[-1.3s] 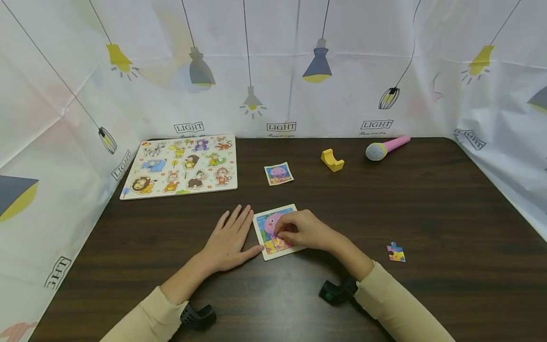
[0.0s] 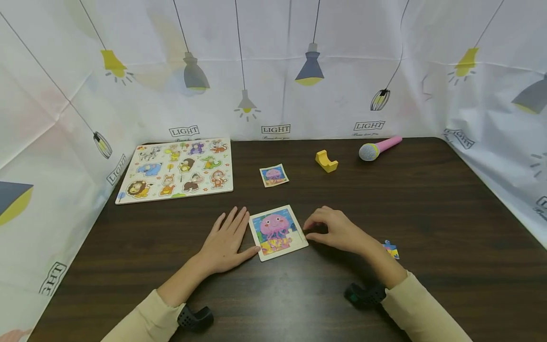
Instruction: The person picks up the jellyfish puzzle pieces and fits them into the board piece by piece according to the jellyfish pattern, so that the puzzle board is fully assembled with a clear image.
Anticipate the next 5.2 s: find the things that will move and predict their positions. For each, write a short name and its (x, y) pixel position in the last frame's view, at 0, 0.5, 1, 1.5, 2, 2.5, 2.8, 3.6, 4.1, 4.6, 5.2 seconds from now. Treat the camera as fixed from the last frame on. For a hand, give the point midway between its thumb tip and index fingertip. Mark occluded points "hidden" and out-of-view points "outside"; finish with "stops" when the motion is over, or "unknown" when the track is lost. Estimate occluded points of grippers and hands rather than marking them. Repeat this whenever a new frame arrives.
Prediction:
blue, pink and yellow jigsaw piece: (391, 250) (391, 250) (391, 250) (391, 250) (391, 250) (391, 248) (393, 249) (383, 242) (366, 233) (340, 221) (304, 227)
right hand: (314, 232) (337, 229) (359, 231) (381, 239) (389, 245) (392, 244) (391, 249) (383, 238) (368, 227) (342, 217) (308, 224)

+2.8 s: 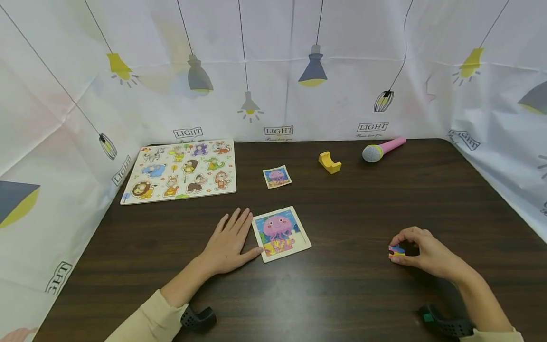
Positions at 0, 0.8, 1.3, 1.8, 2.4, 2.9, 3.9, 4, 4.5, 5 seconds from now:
blue, pink and yellow jigsaw piece: (397, 251) (387, 244) (370, 234) (343, 223) (307, 228) (296, 234) stops
right hand: (395, 251) (387, 240) (372, 228) (346, 218) (311, 225) (301, 233) (297, 235) stops

